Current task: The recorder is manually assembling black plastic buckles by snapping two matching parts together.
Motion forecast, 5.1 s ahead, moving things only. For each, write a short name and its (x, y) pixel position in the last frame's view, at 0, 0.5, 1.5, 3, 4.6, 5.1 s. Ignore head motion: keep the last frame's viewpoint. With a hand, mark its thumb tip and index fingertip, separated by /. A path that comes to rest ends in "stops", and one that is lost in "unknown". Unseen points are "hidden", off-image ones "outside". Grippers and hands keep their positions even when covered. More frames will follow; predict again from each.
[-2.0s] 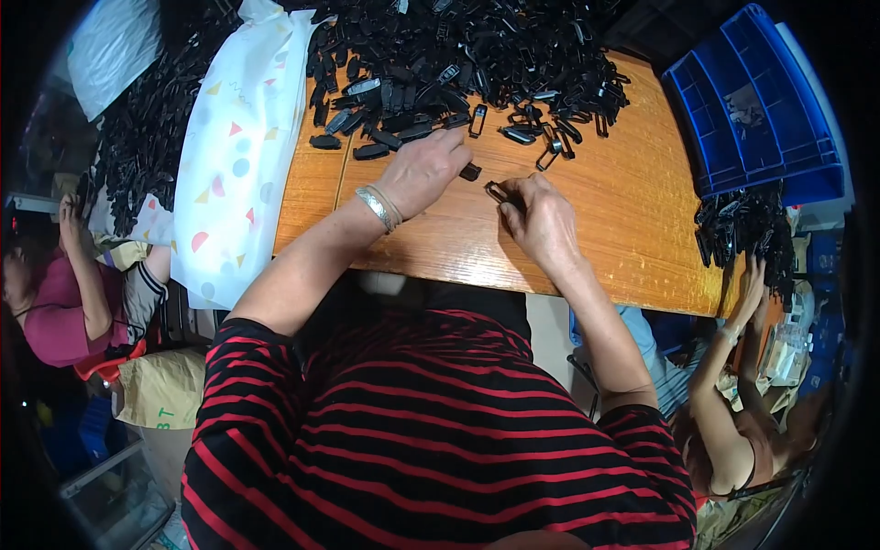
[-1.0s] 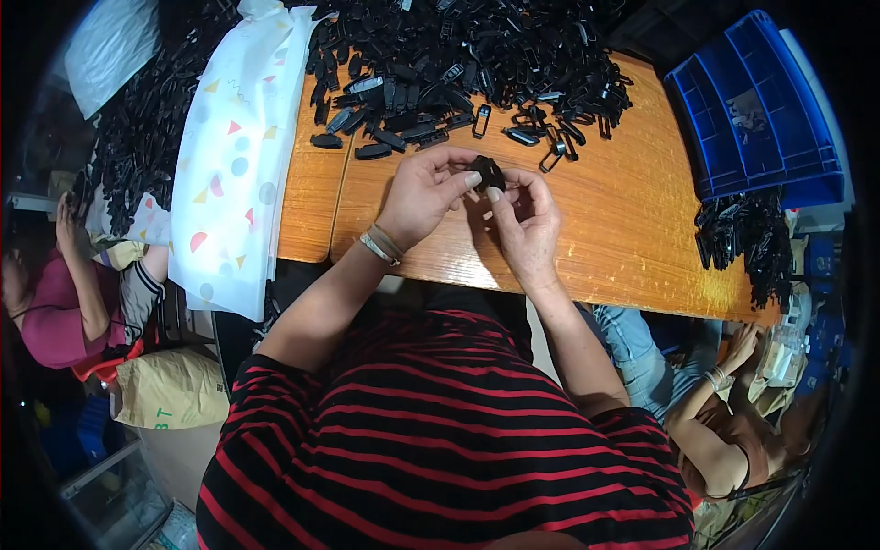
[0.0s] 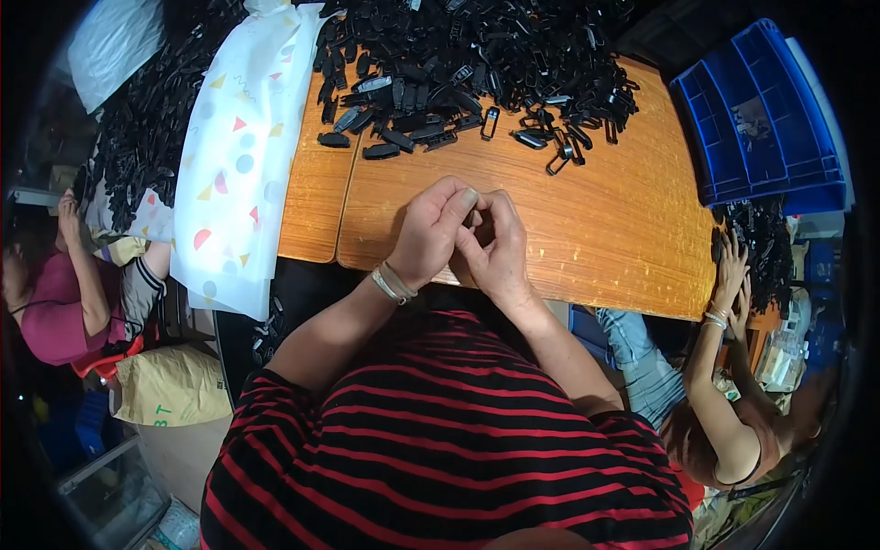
black plastic buckle body: (426, 132) (446, 134) (435, 158) (442, 219) hidden hidden
black plastic buckle frame: (490, 122) (489, 127) (502, 191) (451, 231) hidden hidden
black plastic buckle body: (381, 151) (381, 151) (381, 151) (381, 151) (397, 177) (409, 172)
black plastic buckle frame: (529, 139) (529, 139) (529, 139) (529, 139) (431, 164) (411, 183)
left hand: (468, 191)/(478, 205) (447, 143)/(441, 131) (446, 158)/(446, 147) (434, 193)/(450, 211) (390, 177)/(386, 157) (409, 182)/(414, 161)
right hand: (449, 226)/(469, 200) (498, 130)/(492, 115) (505, 194)/(513, 182) (422, 236)/(440, 196) (439, 179)/(444, 160) (424, 191)/(429, 172)

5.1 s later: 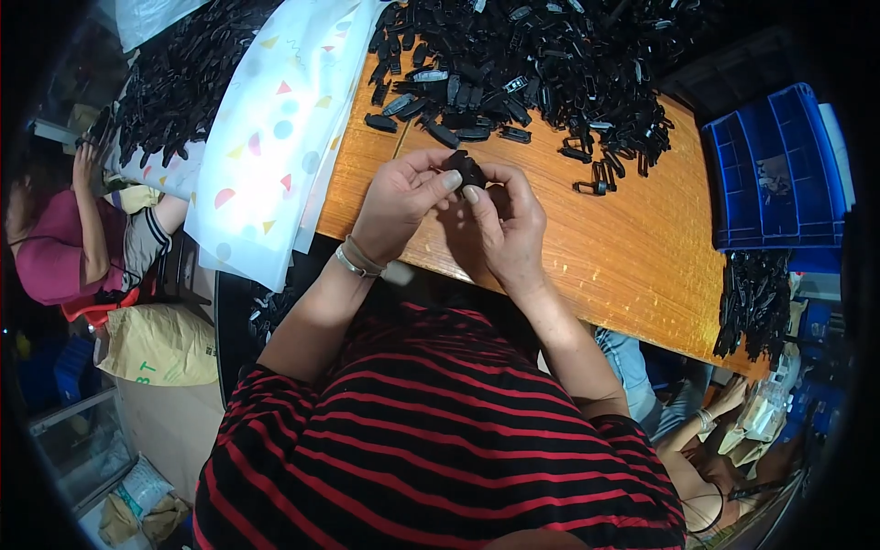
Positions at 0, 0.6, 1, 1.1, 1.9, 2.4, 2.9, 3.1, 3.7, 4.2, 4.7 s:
black plastic buckle body: (457, 166) (459, 170) (452, 192) (457, 203) hidden hidden hidden hidden hidden hidden hidden
black plastic buckle frame: (473, 176) (472, 179) (461, 200) (465, 210) hidden hidden hidden hidden hidden hidden hidden
black plastic buckle body: (441, 133) (441, 133) (441, 133) (441, 133) (444, 138) (449, 175) (462, 180) (461, 185) (473, 179) (476, 197) (367, 247)
black plastic buckle frame: (588, 188) (588, 188) (588, 188) (588, 188) (581, 189) (511, 181) (513, 194) (507, 189) (490, 189) (485, 206) hidden
left hand: (455, 177)/(461, 158) (453, 180)/(458, 160) (445, 182)/(461, 185) (449, 181)/(465, 199) (441, 141)/(439, 135) (455, 168)/(450, 156) (459, 186)/(449, 171) (464, 191)/(462, 169) (473, 187)/(477, 166) (468, 189)/(482, 183) (361, 221)/(374, 239)
right hand: (469, 188)/(476, 170) (471, 190)/(476, 171) (450, 214)/(464, 177) (441, 221)/(457, 182) (576, 194)/(580, 177) (514, 185)/(511, 175) (516, 203)/(525, 189) (507, 200)/(518, 187) (487, 199)/(495, 187) (466, 217)/(496, 185) (404, 255)/(408, 219)

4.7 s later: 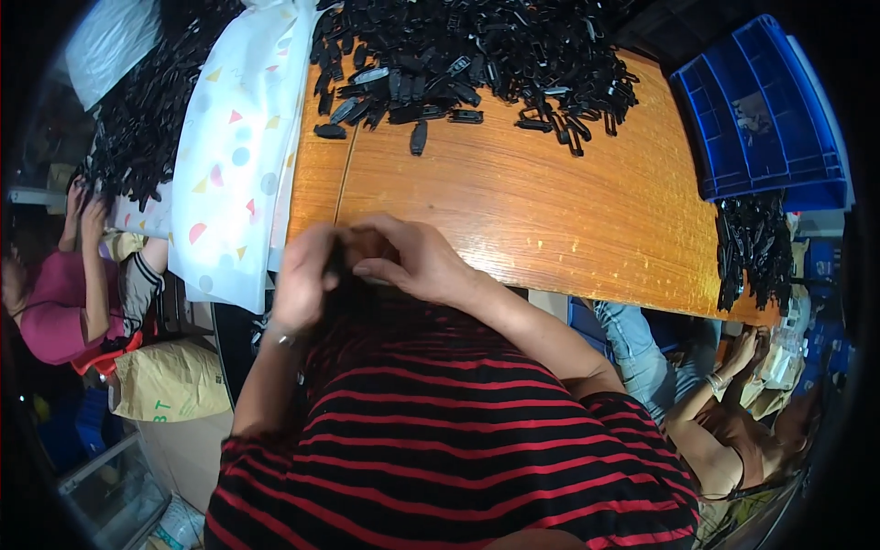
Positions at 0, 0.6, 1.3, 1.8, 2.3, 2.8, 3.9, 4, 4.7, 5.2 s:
black plastic buckle body: (418, 137) (418, 137) (417, 150) (438, 157) (441, 157) (453, 187) hidden hidden hidden hidden
black plastic buckle frame: (533, 125) (527, 133) (486, 173) (466, 161) (457, 166) (457, 195) hidden hidden hidden hidden
black plastic buckle body: (465, 117) (465, 117) (465, 117) (465, 117) (465, 117) (465, 117) (454, 149) (452, 150) (460, 153) (461, 155)
black plastic buckle frame: hidden hidden hidden hidden hidden hidden (511, 153) (508, 149) (495, 152) (478, 164)
left hand: (325, 234)/(342, 249) (369, 255)/(367, 248) (412, 148)/(403, 141) (437, 161)/(439, 145) (444, 170)/(447, 147) (449, 162)/(461, 182) (474, 154)/(462, 143) (476, 158)/(466, 145) (461, 156)/(466, 142) (466, 166)/(473, 146)
right hand: (372, 260)/(370, 223) (532, 140)/(538, 128) (493, 180)/(495, 165) (468, 170)/(476, 155) (453, 177)/(462, 159) (433, 199)/(451, 168) (495, 161)/(505, 147) (490, 156)/(500, 140) (490, 161)/(495, 144) (468, 175)/(477, 160)

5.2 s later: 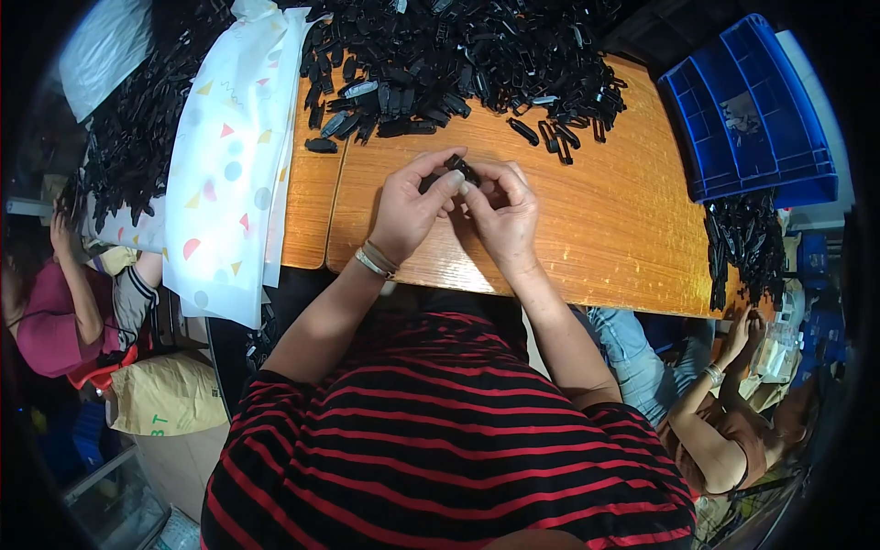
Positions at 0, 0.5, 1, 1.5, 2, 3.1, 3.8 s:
black plastic buckle body: (452, 166) (420, 207) hidden hidden hidden hidden hidden
black plastic buckle frame: (469, 175) (425, 214) hidden hidden hidden hidden hidden
black plastic buckle body: (320, 144) (320, 144) (320, 144) (320, 144) (338, 158) (385, 161) (400, 176)
black plastic buckle frame: (524, 131) (524, 131) (518, 129) (484, 165) (456, 187) (414, 178) (410, 185)
left hand: (457, 176)/(463, 157) (414, 181)/(430, 190) (270, 318)/(261, 316) (326, 189)/(324, 180) (344, 161)/(334, 156) (383, 171)/(384, 161) (403, 190)/(409, 168)
right hand: (459, 186)/(468, 171) (403, 218)/(420, 193) (513, 141)/(525, 127) (489, 169)/(504, 158) (464, 198)/(474, 185) (421, 192)/(428, 175) (417, 196)/(423, 176)

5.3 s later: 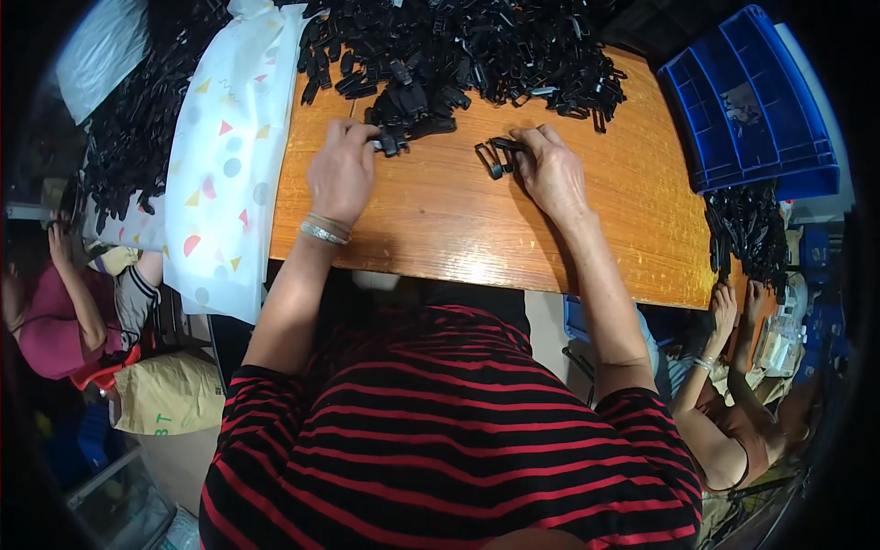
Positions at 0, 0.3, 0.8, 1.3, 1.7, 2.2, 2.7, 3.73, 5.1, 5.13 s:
black plastic buckle body: (374, 142) (380, 164) (368, 152) (374, 157) (373, 148) (395, 166) (394, 192) hidden hidden hidden
black plastic buckle frame: (488, 159) (489, 156) (477, 171) (455, 182) (440, 186) (421, 172) (417, 186) hidden hidden hidden
black plastic buckle body: (389, 144) (389, 144) (389, 144) (389, 144) (389, 144) (389, 144) (389, 144) (389, 144) (396, 184) (396, 183)
black plastic buckle frame: (507, 144) (502, 144) (505, 140) (505, 140) (505, 140) (505, 140) (505, 140) (507, 139) (426, 184) (427, 182)
left hand: (366, 142)/(369, 132) (376, 159)/(381, 146) (361, 172)/(378, 159) (363, 160)/(373, 141) (376, 157)/(380, 135) (395, 176)/(400, 155) (403, 190)/(409, 166) (303, 324)/(292, 320) (411, 188)/(415, 169) (411, 188)/(415, 169)
right hand: (525, 155)/(518, 135) (497, 163)/(503, 151) (487, 179)/(495, 167) (456, 195)/(469, 178) (440, 196)/(451, 181) (417, 186)/(424, 165) (407, 204)/(428, 171) (512, 144)/(522, 138) (432, 193)/(437, 175) (431, 193)/(436, 175)

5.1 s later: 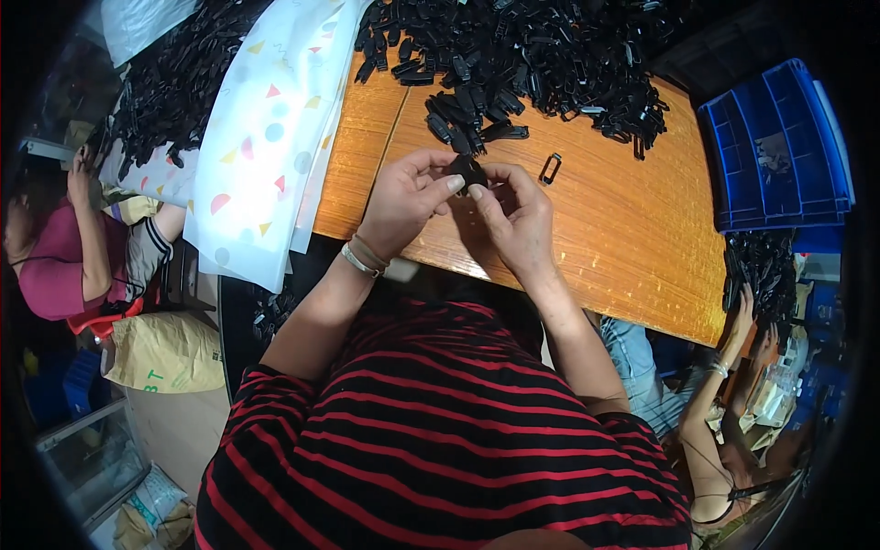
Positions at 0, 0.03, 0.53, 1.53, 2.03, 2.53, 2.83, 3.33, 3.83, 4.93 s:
black plastic buckle frame: (550, 169) (550, 169) (550, 169) (557, 166) (535, 193) (499, 191) (481, 168) (478, 172) (479, 171) hidden
black plastic buckle body: (439, 129) (439, 129) (439, 129) (439, 129) (438, 136) (439, 157) (456, 163) (463, 162) (466, 162) hidden
left hand: (457, 179)/(462, 162) (457, 179)/(462, 162) (458, 187)/(465, 173) (388, 256)/(383, 245) (426, 139)/(439, 123) (436, 166)/(443, 147) (453, 174)/(452, 148) (459, 169)/(467, 152) (461, 174)/(470, 152) (457, 158)/(463, 141)
right hand: (476, 188)/(482, 172) (475, 188)/(481, 172) (457, 203)/(472, 181) (544, 170)/(567, 159) (540, 202)/(534, 182) (495, 206)/(499, 174) (476, 182)/(483, 162) (476, 182)/(482, 168) (475, 182)/(480, 167) (533, 97)/(543, 68)

